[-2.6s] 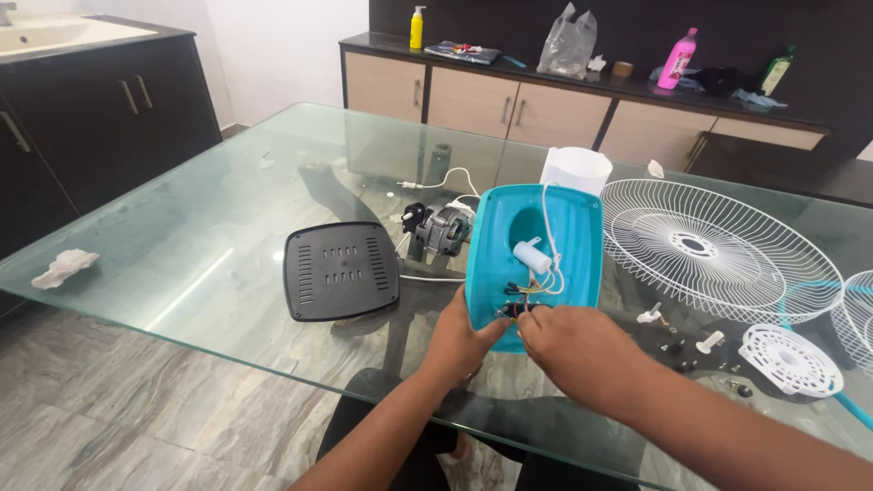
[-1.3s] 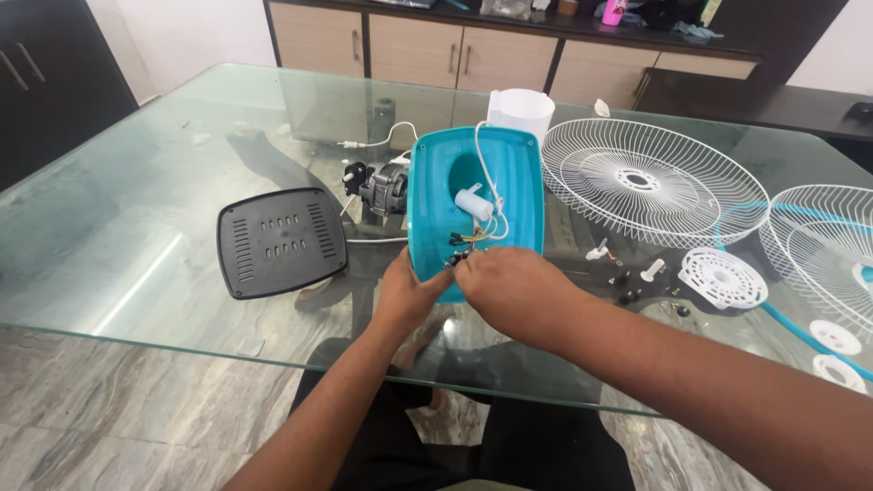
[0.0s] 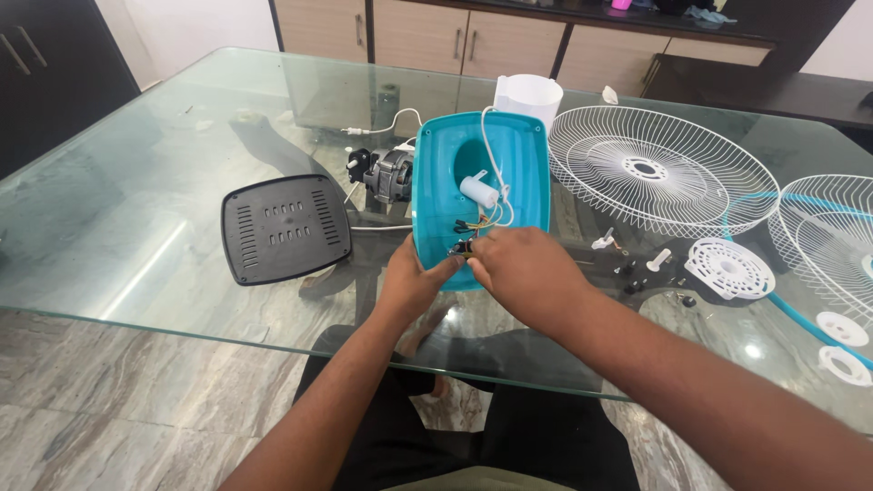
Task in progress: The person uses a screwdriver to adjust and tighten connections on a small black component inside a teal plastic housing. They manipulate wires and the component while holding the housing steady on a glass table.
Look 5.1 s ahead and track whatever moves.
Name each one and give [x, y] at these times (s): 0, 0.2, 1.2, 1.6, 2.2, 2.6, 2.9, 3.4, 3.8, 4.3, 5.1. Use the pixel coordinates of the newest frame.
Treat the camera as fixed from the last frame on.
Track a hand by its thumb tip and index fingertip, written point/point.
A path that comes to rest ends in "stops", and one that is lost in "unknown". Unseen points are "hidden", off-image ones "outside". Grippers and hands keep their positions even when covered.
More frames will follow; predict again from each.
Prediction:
teal plastic fan base housing: [482, 195] [483, 198] [482, 200] [483, 200] [488, 201] [488, 206] [505, 201] [502, 200] [488, 197] [493, 205] [482, 199]
yellow-handled screwdriver: hidden hidden [561, 258] [558, 267] [661, 262] [747, 274] [729, 272] [721, 278] [751, 261] [616, 215] [567, 225]
left hand: [459, 262]/[445, 239] [459, 262]/[444, 239] [459, 263]/[438, 237] [460, 260]/[438, 231] [471, 258]/[433, 229] [465, 251]/[412, 218] [476, 254]/[454, 220] [522, 256]/[527, 238] [517, 263]/[519, 252] [506, 260]/[475, 215] [499, 253]/[476, 212]
right hand: [471, 267]/[485, 264] [473, 262]/[488, 267] [559, 289]/[548, 269] [560, 296]/[549, 283] [619, 279]/[621, 273] [705, 293]/[706, 284] [687, 298]/[694, 290] [679, 302]/[686, 296] [689, 274]/[698, 275] [565, 239]/[568, 239] [526, 256]/[533, 242]

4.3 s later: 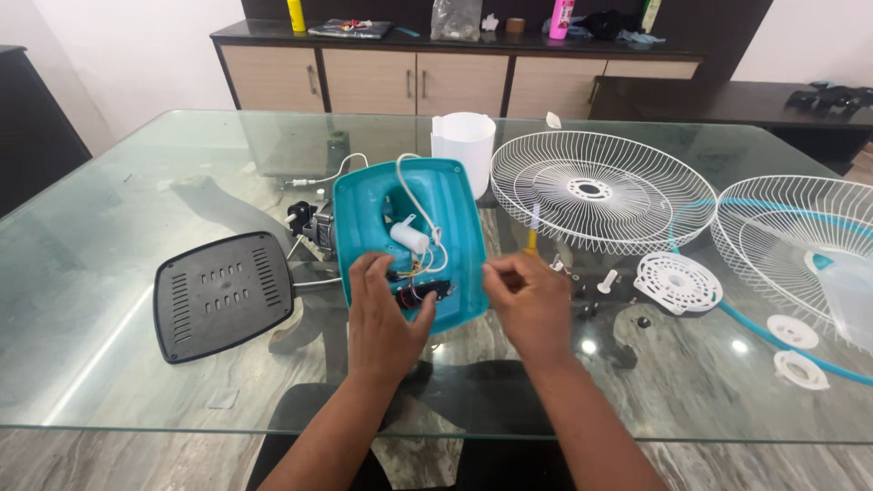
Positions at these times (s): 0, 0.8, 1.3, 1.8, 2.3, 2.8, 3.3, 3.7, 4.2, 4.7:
yellow-handled screwdriver: [532, 239] [488, 252] stops
right hand: [486, 268]/[490, 267] [452, 289]/[458, 273] [446, 291]/[455, 280] [446, 288]/[453, 278] [445, 288]/[452, 277] [445, 291]/[455, 281] [443, 286]/[451, 276] [439, 288]/[455, 279] [442, 286]/[451, 276] [449, 288]/[452, 270]

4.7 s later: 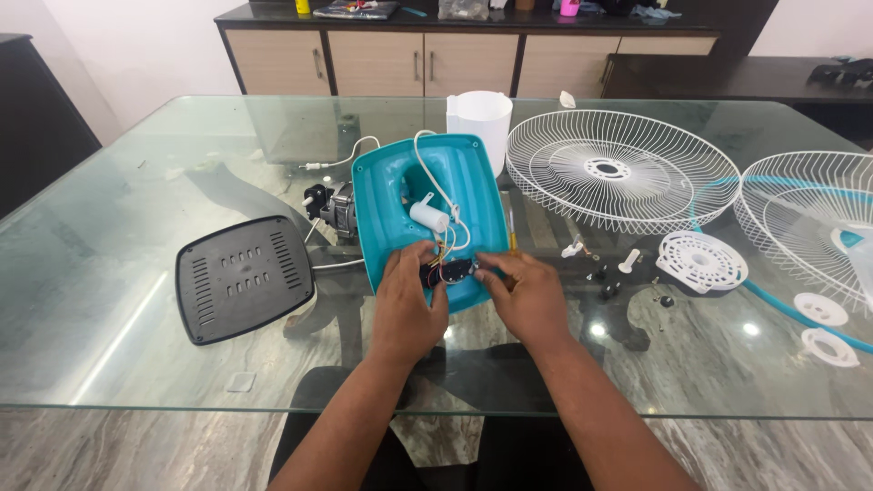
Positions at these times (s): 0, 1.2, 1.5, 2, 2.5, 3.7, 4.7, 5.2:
yellow-handled screwdriver: [513, 239] [512, 240] [512, 242] [513, 244] [512, 245] [522, 275] [514, 278] [507, 276]
right hand: [477, 274]/[478, 256] [473, 268]/[481, 261] [474, 272]/[482, 263] [472, 269]/[481, 263] [474, 272]/[481, 263] [515, 264]/[515, 234] [497, 271]/[509, 269] [491, 277]/[514, 270]

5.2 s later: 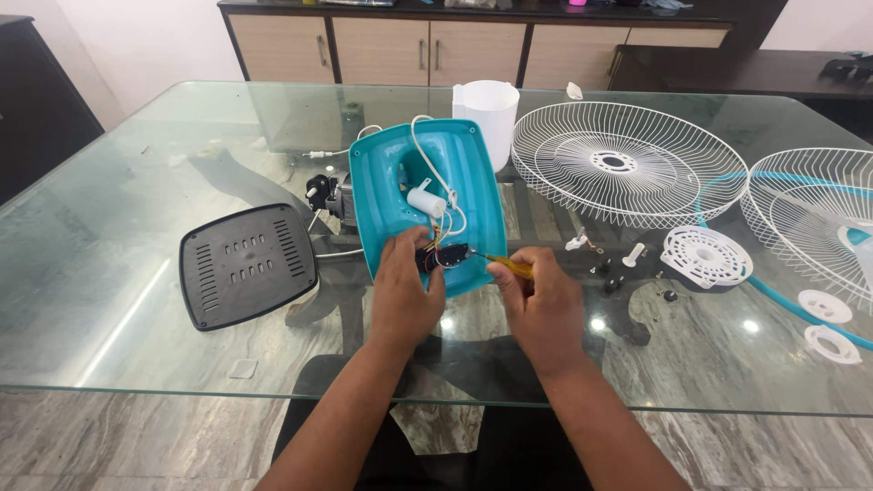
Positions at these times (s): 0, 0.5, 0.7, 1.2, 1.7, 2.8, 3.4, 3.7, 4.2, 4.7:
right hand: [492, 266]/[515, 259] [500, 264]/[518, 271] [509, 262]/[525, 253] [512, 260]/[525, 276] [500, 262]/[516, 258] [507, 261]/[524, 256] [499, 266]/[519, 281] [502, 268]/[518, 259] [503, 265]/[517, 276] [532, 261]/[523, 248]

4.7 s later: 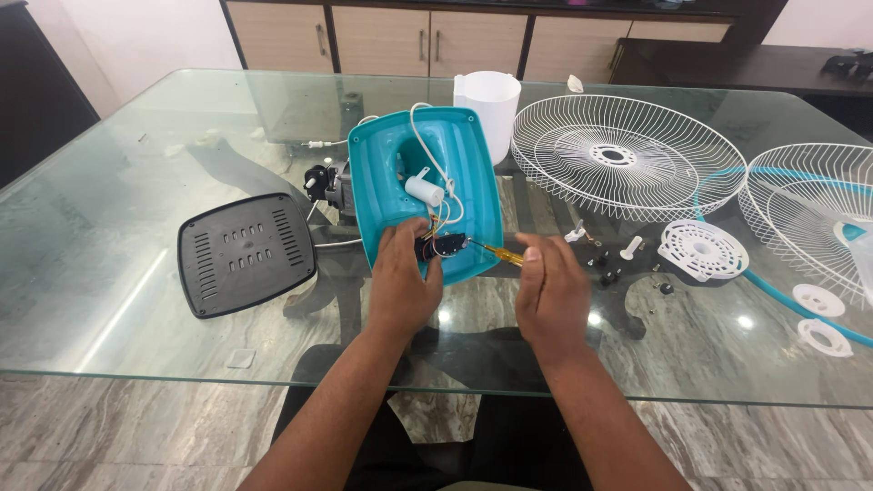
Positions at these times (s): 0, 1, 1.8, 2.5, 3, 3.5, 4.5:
right hand: [532, 252]/[523, 239] [496, 268]/[510, 257] [491, 262]/[505, 246] [498, 247]/[514, 242] [499, 259]/[504, 247] [496, 243]/[509, 249] [488, 242]/[502, 248]

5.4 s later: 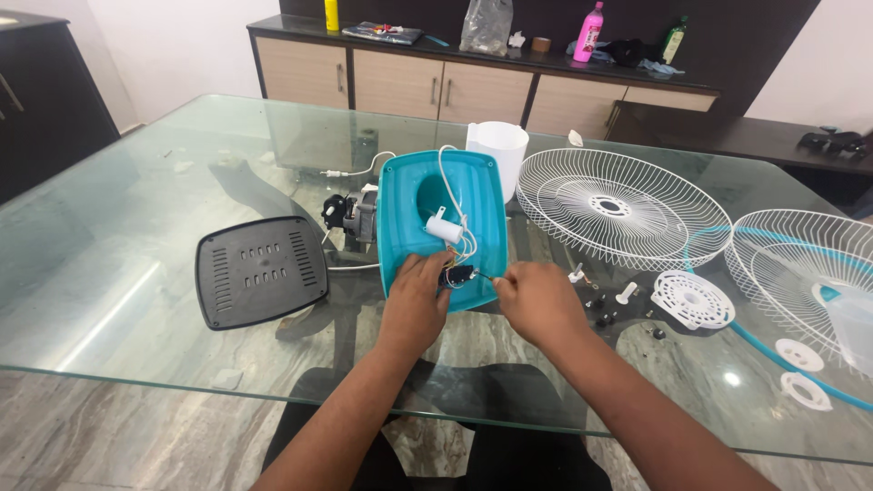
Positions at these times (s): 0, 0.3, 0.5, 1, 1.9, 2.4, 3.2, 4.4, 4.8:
teal plastic fan base housing: [443, 232] [441, 229] [442, 230] [442, 230] [442, 227] [443, 228] [441, 230] [445, 238] [449, 259]
yellow-handled screwdriver: [494, 280] [500, 282] [498, 278] [497, 274] [500, 273] [503, 279] [496, 278] [525, 268] [524, 286]
left hand: [448, 291]/[451, 255] [448, 291]/[450, 254] [450, 292]/[451, 253] [451, 294]/[451, 254] [452, 293]/[451, 253] [454, 294]/[452, 253] [454, 294]/[450, 254] [459, 281]/[447, 261] [463, 295]/[449, 277]
right hand: [494, 281]/[505, 294] [498, 288]/[512, 273] [499, 285]/[506, 275] [496, 277]/[507, 278] [497, 279]/[509, 276] [499, 289]/[512, 269] [497, 283]/[505, 286] [505, 271]/[525, 258] [503, 278]/[515, 289]

